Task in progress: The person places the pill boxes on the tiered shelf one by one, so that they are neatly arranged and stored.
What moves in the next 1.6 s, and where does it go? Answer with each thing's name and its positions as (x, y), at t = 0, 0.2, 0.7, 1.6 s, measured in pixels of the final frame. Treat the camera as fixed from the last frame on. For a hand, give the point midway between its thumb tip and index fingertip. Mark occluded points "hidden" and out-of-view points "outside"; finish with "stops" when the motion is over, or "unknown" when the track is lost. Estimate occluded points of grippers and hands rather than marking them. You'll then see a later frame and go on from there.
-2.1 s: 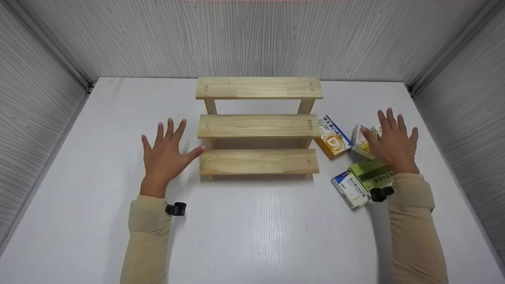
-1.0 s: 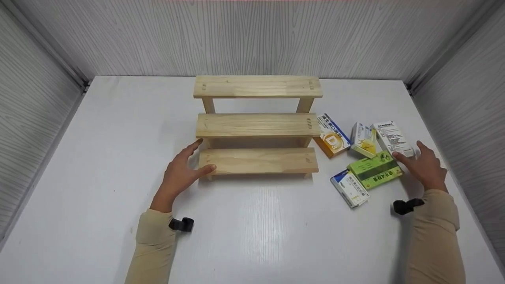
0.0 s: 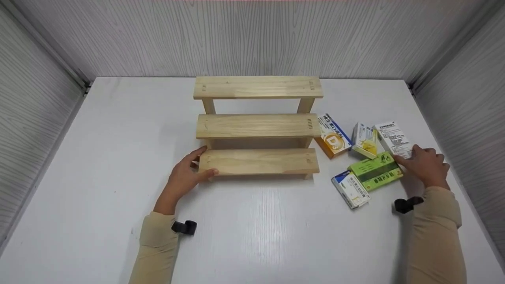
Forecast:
white pill box with black text: (395, 139) (395, 139) (406, 123) (336, 67)
right hand: (399, 148) (400, 147) (409, 129) (349, 74)

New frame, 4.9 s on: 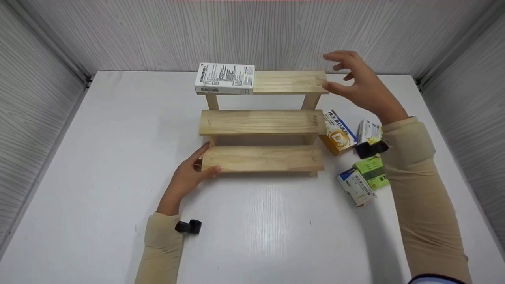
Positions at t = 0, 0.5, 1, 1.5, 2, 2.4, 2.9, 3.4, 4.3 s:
green pill box: (374, 171) (374, 171) (374, 171) (374, 171) (383, 170) (384, 171) (386, 169) (405, 167) (418, 126)
right hand: (319, 68) (372, 105) (399, 151) (393, 163) (386, 163) (387, 166) (393, 167) (413, 164) (427, 126)

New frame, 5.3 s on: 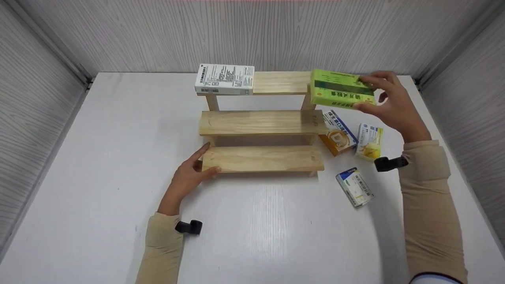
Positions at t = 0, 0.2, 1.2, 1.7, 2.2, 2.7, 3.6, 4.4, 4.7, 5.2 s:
green pill box: (342, 89) (329, 87) (294, 78) stops
orange and white vitamin D3 box: (338, 133) (338, 133) (338, 133) (338, 133) (338, 133) (338, 133) (336, 133) (353, 128) (367, 131) (370, 133)
right hand: (352, 87) (338, 85) (301, 74) (306, 70) (338, 77) (350, 110) (337, 138) (360, 131) (380, 135) (385, 138)

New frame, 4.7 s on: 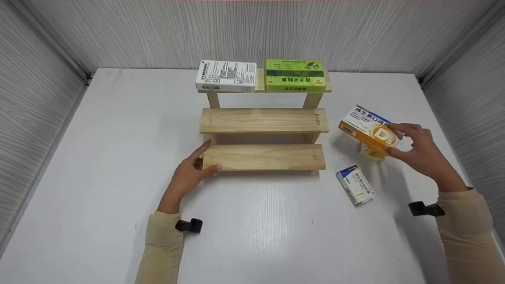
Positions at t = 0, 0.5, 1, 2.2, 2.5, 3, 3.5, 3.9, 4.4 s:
orange and white vitamin D3 box: (370, 130) (373, 132) (319, 133) (235, 124) (227, 121) stops
right hand: (383, 134) (389, 137) (336, 133) (250, 121) (241, 119) (238, 116) (268, 117) (310, 125) (355, 132)

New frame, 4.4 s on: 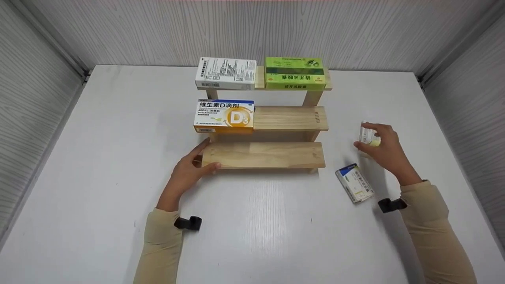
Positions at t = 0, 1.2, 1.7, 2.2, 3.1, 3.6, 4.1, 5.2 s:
yellow and white pill box: (370, 138) (370, 138) (369, 128) (358, 115) (328, 122) (297, 120) (288, 117) (288, 117)
right hand: (354, 130) (364, 141) (368, 134) (361, 122) (337, 125) (307, 120) (297, 117) (349, 152)

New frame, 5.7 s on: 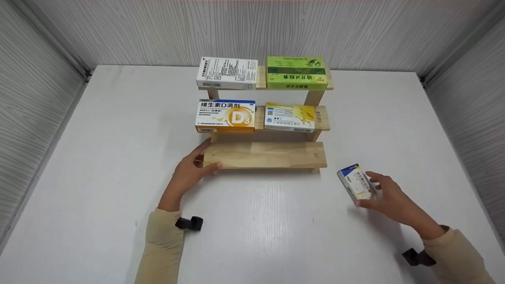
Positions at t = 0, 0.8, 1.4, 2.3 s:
small blue and white pill box: (357, 184) (358, 181) (339, 163) (258, 154)
right hand: (356, 182) (361, 181) (346, 163) (266, 151)

